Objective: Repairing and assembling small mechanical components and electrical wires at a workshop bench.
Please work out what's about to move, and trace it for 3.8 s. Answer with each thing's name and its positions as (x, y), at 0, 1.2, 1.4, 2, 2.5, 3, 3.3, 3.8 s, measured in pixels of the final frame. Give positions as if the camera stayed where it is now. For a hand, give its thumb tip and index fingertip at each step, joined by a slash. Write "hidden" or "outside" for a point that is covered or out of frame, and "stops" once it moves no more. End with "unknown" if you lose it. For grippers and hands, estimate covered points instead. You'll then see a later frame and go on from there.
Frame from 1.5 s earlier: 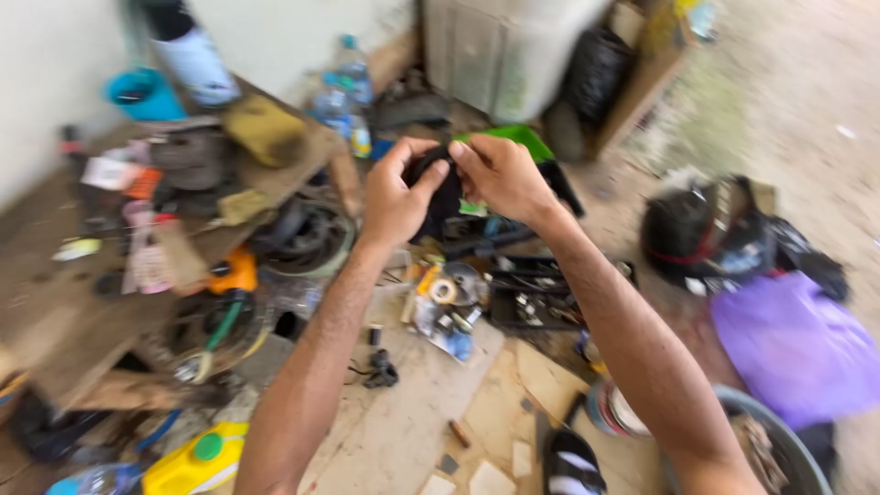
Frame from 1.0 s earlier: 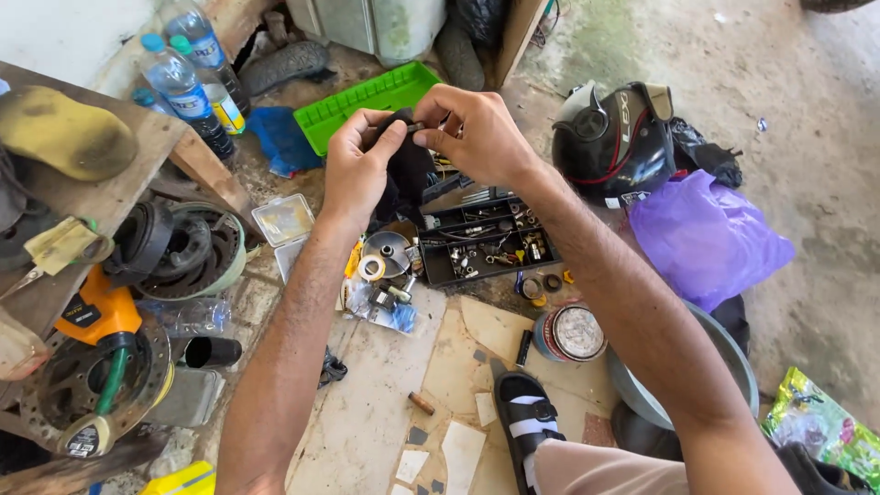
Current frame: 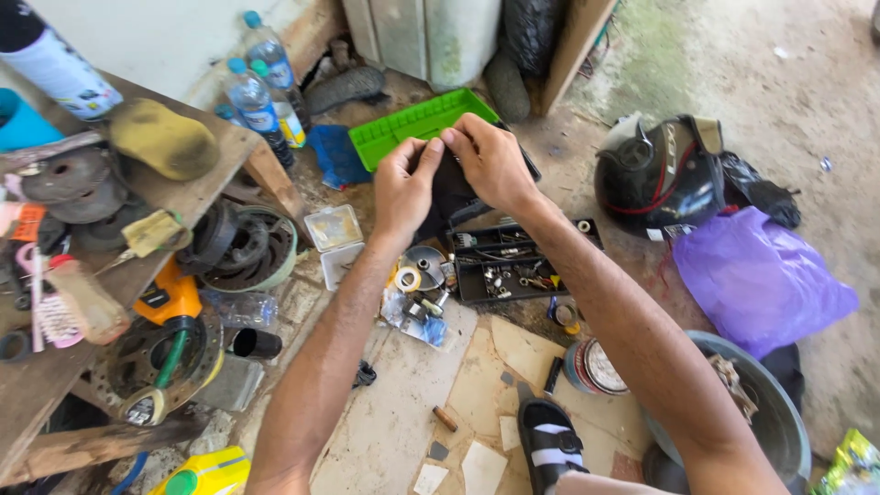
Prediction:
black cloth rag: (448, 190) (253, 262) (213, 299) (175, 316) (199, 308) (164, 298) (72, 347) (75, 345)
left hand: (439, 142)/(442, 153) (225, 234)/(217, 230) (178, 261)/(173, 259) (142, 311)/(81, 297) (189, 332)/(155, 297) (138, 297)/(124, 293) (19, 346)/outside outside
right hand: (449, 131)/(454, 135) (240, 229)/(231, 213) (193, 268)/(177, 246) (156, 280)/(178, 260) (175, 297)/(194, 283) (151, 296)/(164, 270) (76, 331)/(120, 295) (26, 310)/(65, 292)

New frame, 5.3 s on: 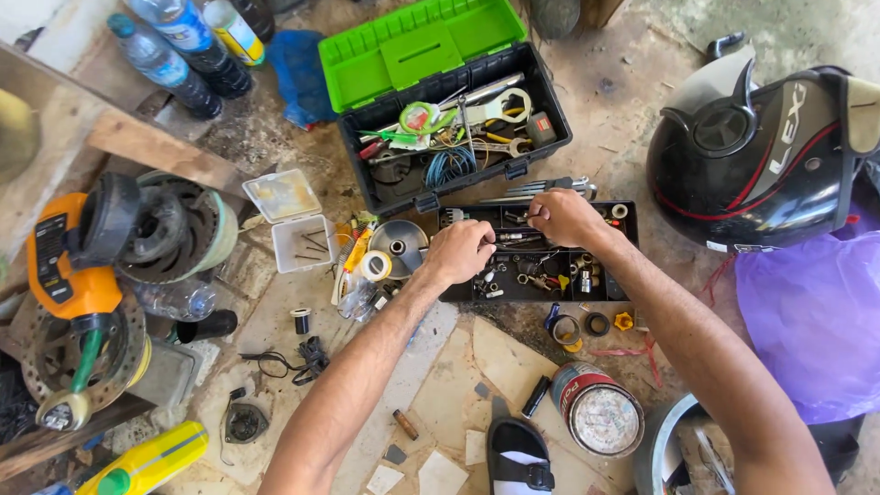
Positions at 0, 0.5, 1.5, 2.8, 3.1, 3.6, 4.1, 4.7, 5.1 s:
round tin can with silvery lid: (600, 412) (600, 412) (600, 412) outside outside outside outside hidden hidden
left hand: (490, 249)/(488, 241) (506, 271)/(504, 257) (530, 389)/(546, 341) outside outside outside outside outside outside
right hand: (532, 222)/(535, 216) (541, 241)/(546, 230) (541, 416)/(559, 337) outside outside outside outside outside outside

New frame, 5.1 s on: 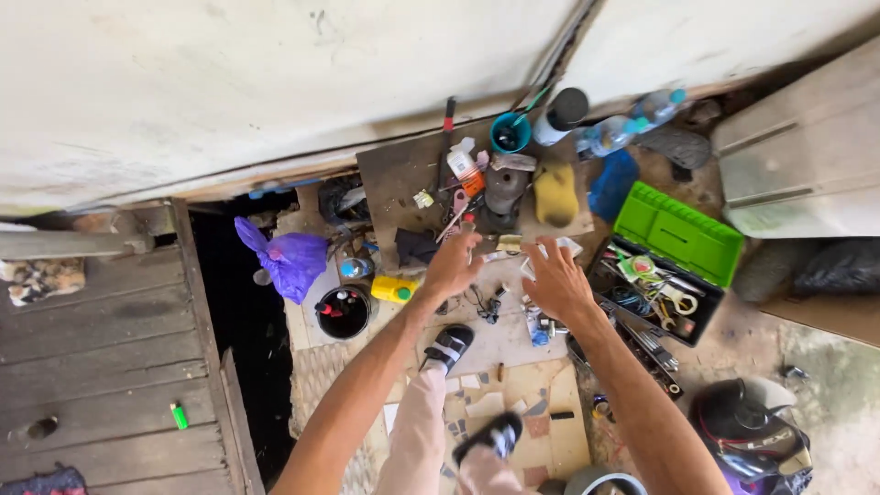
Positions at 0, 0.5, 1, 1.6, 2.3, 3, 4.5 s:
black cloth rag: (415, 247) (415, 247) (415, 247) (415, 247) (405, 242) (432, 147) (790, 342)
small thin metal pin: hidden hidden hidden hidden (367, 223) (412, 158) (782, 318)
left hand: (484, 258)/(478, 238) (442, 203)/(441, 175) (433, 203)/(435, 172) (444, 192)/(433, 169) (375, 219)/(376, 217) (427, 147)/(426, 139) (778, 320)/(778, 313)
right hand: (525, 283)/(524, 246) (476, 200)/(464, 175) (468, 186)/(465, 168) (466, 175)/(461, 171) (417, 249)/(416, 226) (447, 131)/(441, 126) (819, 327)/(814, 324)

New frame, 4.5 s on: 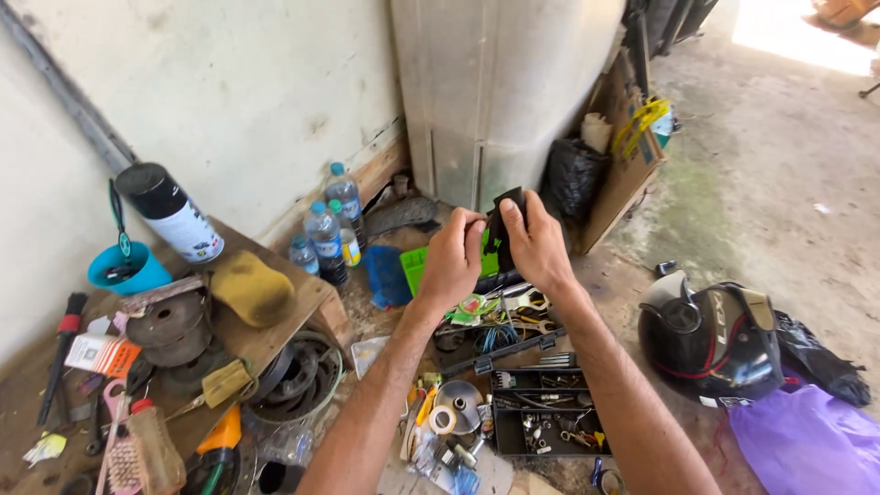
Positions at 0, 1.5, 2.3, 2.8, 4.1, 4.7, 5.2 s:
black cloth rag: (502, 228) (508, 266) (541, 297) (683, 244) (556, 303) (566, 274) (593, 288)
small thin metal pin: (483, 220) hidden hidden (543, 244) (525, 268) (540, 262) (541, 264)
left hand: (481, 224)/(479, 221) (504, 267)/(493, 263) (545, 295)/(519, 297) (529, 249)/(509, 271) (523, 265)/(518, 286) (531, 246)/(540, 268) (569, 299)/(565, 297)
right hand: (506, 200)/(514, 206) (511, 234)/(515, 258) (554, 262)/(554, 286) (716, 249)/(710, 215) (545, 294)/(543, 271) (594, 265)/(584, 229) (604, 261)/(611, 262)

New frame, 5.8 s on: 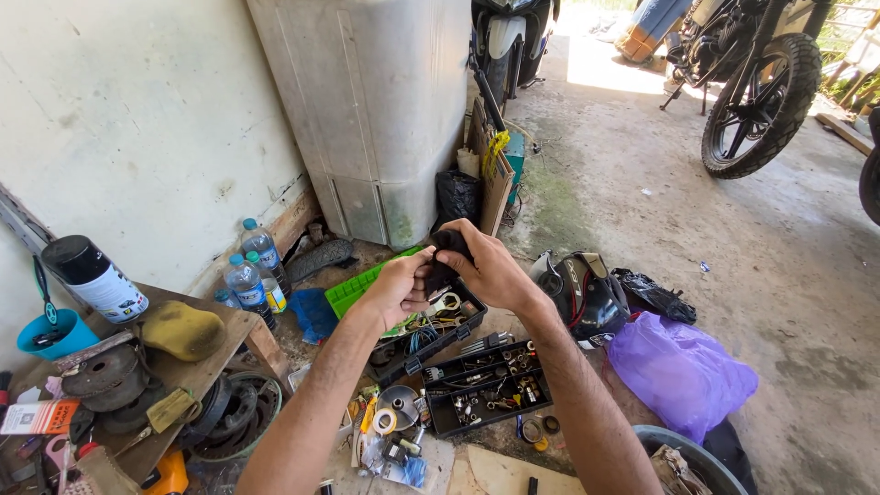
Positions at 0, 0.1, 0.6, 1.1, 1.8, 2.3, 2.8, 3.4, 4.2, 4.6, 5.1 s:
black cloth rag: (447, 257) (446, 258) (446, 273) (438, 273) (441, 270) (446, 266) (452, 280) (433, 259) (439, 271) (462, 255) (477, 269)
left hand: (428, 247)/(417, 273) (427, 244)/(440, 268) (438, 261)/(432, 266) (424, 250)/(427, 272) (423, 238)/(423, 251) (434, 245)/(441, 242) (431, 250)/(443, 245) (421, 245)/(424, 244) (430, 252)/(430, 252) (423, 251)/(426, 247) (455, 269)/(443, 270)
right hand: (440, 251)/(445, 232) (443, 245)/(448, 237) (450, 247)/(455, 277) (441, 250)/(455, 266) (441, 257)/(440, 273) (440, 255)/(434, 250) (459, 243)/(438, 251) (424, 264)/(439, 254) (428, 274)/(446, 267) (457, 249)/(464, 242) (473, 247)/(473, 260)

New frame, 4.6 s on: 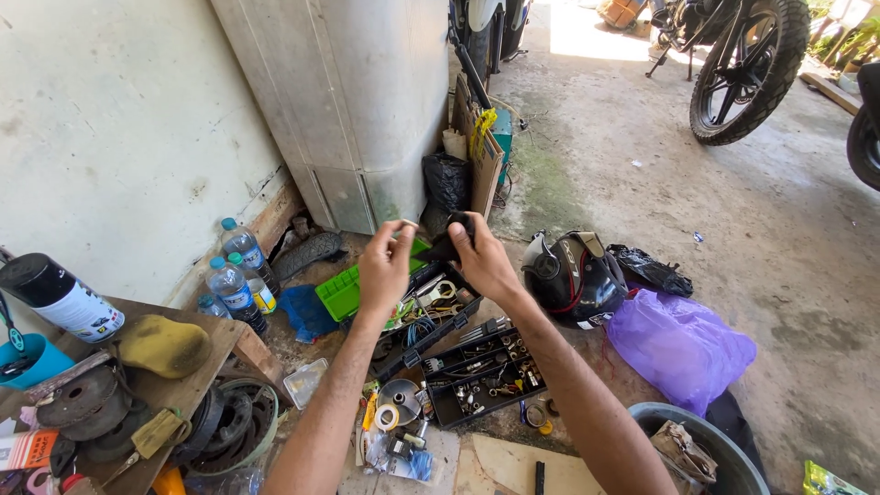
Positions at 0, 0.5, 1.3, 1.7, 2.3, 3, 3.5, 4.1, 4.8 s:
black cloth rag: (452, 237) (468, 250) (470, 259) (444, 253) (467, 291) (483, 274) (515, 329) hidden hidden
small thin metal pin: (411, 224) hidden hidden hidden hidden (443, 280) (485, 317) hidden hidden
left hand: (412, 234)/(414, 230) (446, 251)/(433, 252) (456, 256)/(440, 265) (432, 245)/(436, 265) (466, 285)/(452, 286) (441, 284)/(437, 299) (484, 314)/(484, 325) (478, 338)/(473, 341) (498, 329)/(495, 331)
right hand: (446, 230)/(453, 223) (463, 228)/(464, 241) (464, 230)/(474, 251) (439, 247)/(440, 241) (452, 247)/(459, 279) (484, 247)/(482, 248) (496, 312)/(494, 312) (517, 336)/(520, 335) (558, 325)/(552, 325)

